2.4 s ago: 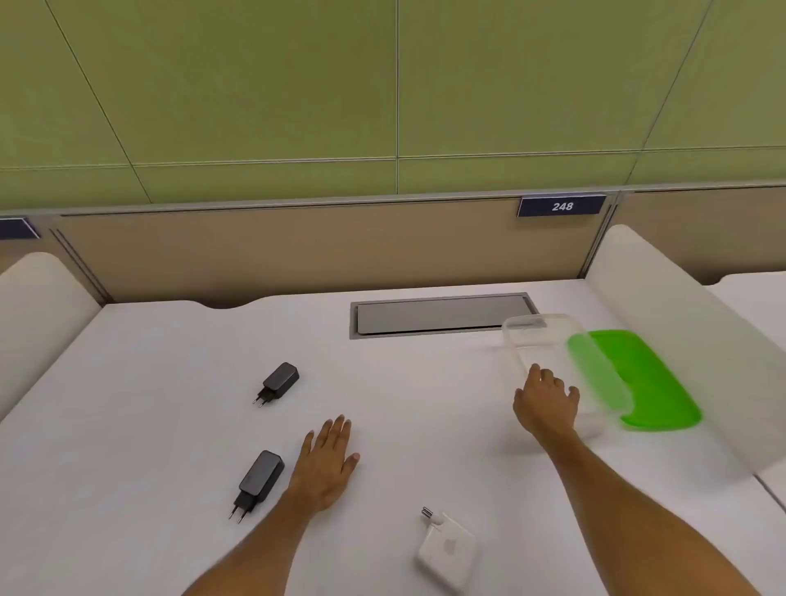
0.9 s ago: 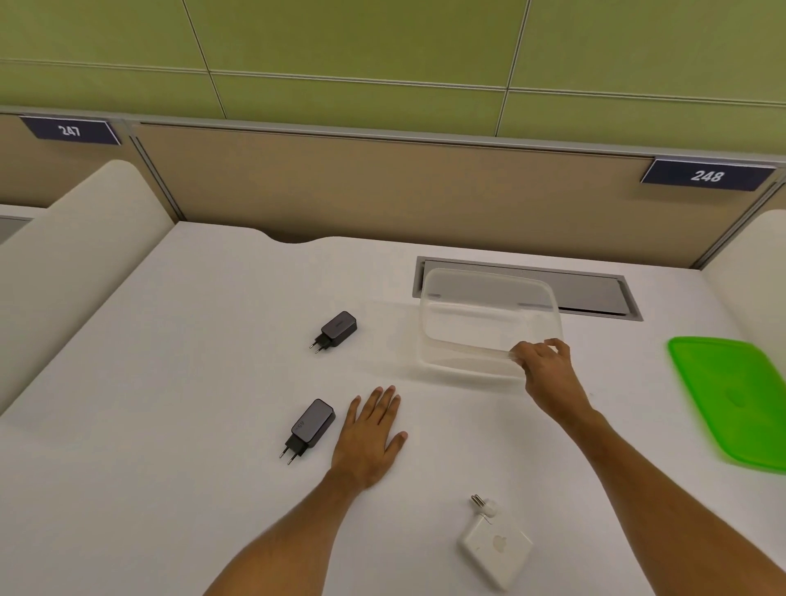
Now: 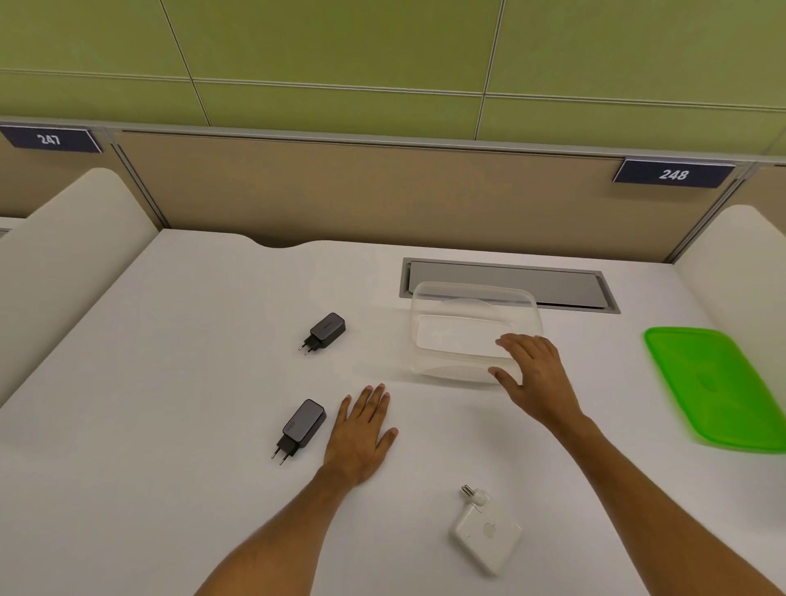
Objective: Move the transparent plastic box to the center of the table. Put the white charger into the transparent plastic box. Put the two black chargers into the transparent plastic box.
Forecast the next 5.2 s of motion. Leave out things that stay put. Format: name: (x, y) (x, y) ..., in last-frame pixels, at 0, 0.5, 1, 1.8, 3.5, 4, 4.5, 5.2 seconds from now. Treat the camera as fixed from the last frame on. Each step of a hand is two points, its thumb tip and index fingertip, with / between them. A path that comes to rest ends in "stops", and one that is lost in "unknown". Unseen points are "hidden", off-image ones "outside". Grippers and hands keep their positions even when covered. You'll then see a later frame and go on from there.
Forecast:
white charger: (486, 532) (486, 532) (473, 524) (482, 315) (495, 346) stops
black charger: (301, 428) (301, 428) (301, 428) (301, 428) (301, 428) (314, 380) (326, 336) (447, 310)
right hand: (494, 371)/(500, 344) (459, 489)/(476, 446) (468, 567)/(473, 490) (472, 339)/(492, 290) (332, 379)/(315, 349) unknown

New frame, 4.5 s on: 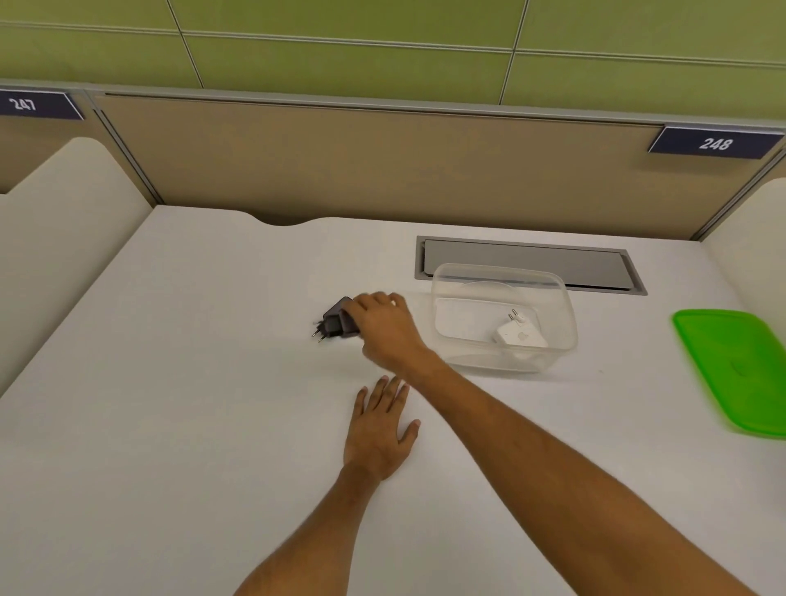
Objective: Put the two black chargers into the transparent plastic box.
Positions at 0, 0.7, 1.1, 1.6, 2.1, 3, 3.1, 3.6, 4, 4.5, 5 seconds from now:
black charger: (344, 323) (471, 294) (471, 304) (468, 311) (477, 311) stops
black charger: (335, 310) (335, 310) (335, 310) (335, 310) (335, 310) (330, 325) (330, 327) (338, 293) (413, 269) (456, 315) (448, 328)
right hand: (375, 331)/(352, 303) (487, 305)/(478, 286) (476, 311)/(475, 297) (474, 310)/(473, 293) (413, 277)/(409, 275) (352, 325)/(335, 305) (355, 327)/(341, 308) (358, 296)/(353, 277) (425, 284)/(432, 262) (457, 323)/(470, 314) (450, 331)/(465, 320)

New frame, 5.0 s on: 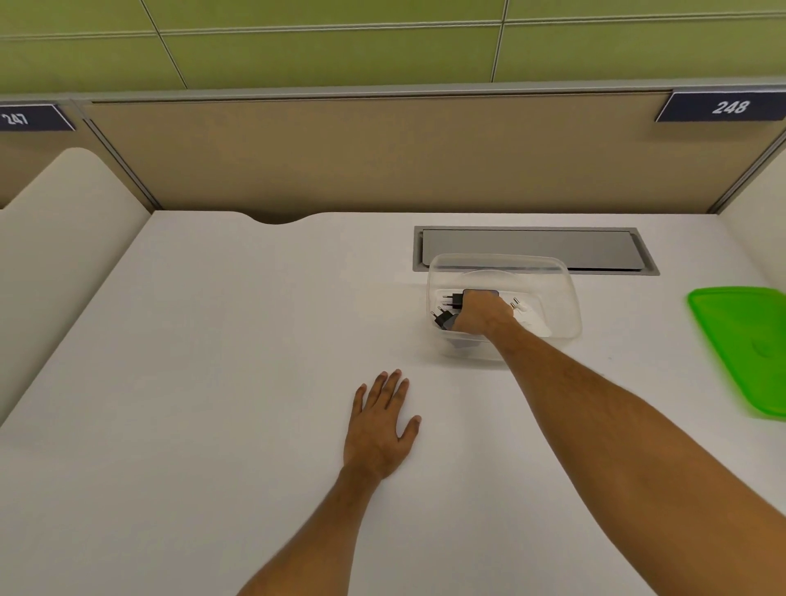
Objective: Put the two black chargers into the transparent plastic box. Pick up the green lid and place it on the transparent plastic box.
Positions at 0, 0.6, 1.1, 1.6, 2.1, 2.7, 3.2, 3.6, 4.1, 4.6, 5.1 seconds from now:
green lid: (745, 347) (745, 347) (745, 347) (745, 347) (751, 346) (695, 245) (553, 230) (469, 253) (469, 288) (487, 289) (481, 302)
left hand: (414, 414)/(403, 376) (413, 416)/(403, 379) (414, 417)/(403, 380) (416, 418)/(402, 382) (422, 418)/(402, 380) (420, 398)/(409, 366) (470, 347)/(462, 334) (456, 325)/(468, 320) (412, 294)/(423, 281) (437, 265)/(445, 255) (432, 276)/(435, 270)
right hand: (449, 323)/(465, 312) (543, 288)/(540, 281) (696, 350)/(698, 328) (765, 410)/(766, 400) (761, 415)/(760, 408) (755, 318)/(746, 312) (596, 305)/(591, 305) (508, 345)/(510, 341) (624, 258)/(599, 265) (580, 268)/(577, 276) (561, 278)/(568, 276)

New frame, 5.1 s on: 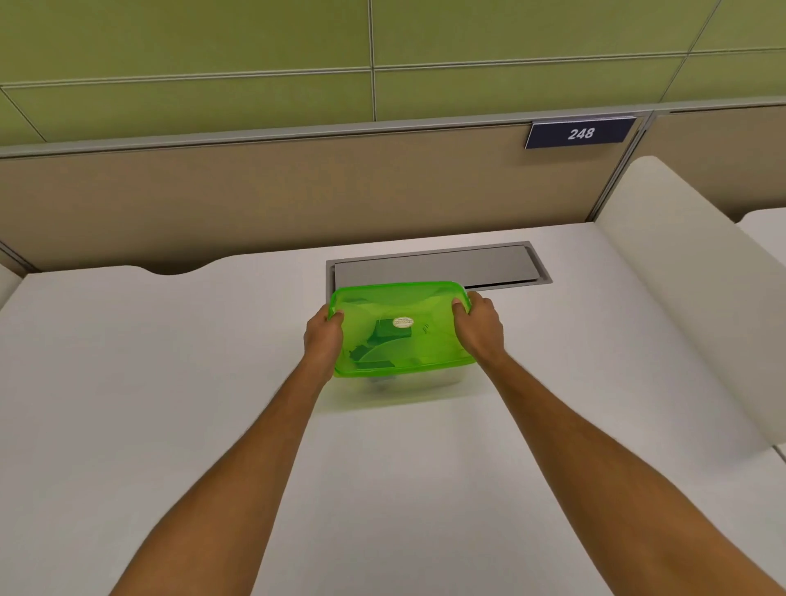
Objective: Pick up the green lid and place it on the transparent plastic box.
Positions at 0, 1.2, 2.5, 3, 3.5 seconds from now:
left hand: (337, 315)/(341, 307) (336, 306)/(339, 307) (340, 279)/(340, 300) (346, 273)/(344, 297) (351, 275)/(350, 298)
right hand: (458, 301)/(467, 297) (458, 299)/(471, 298) (454, 290)/(469, 298) (448, 271)/(459, 280) (446, 273)/(452, 286)

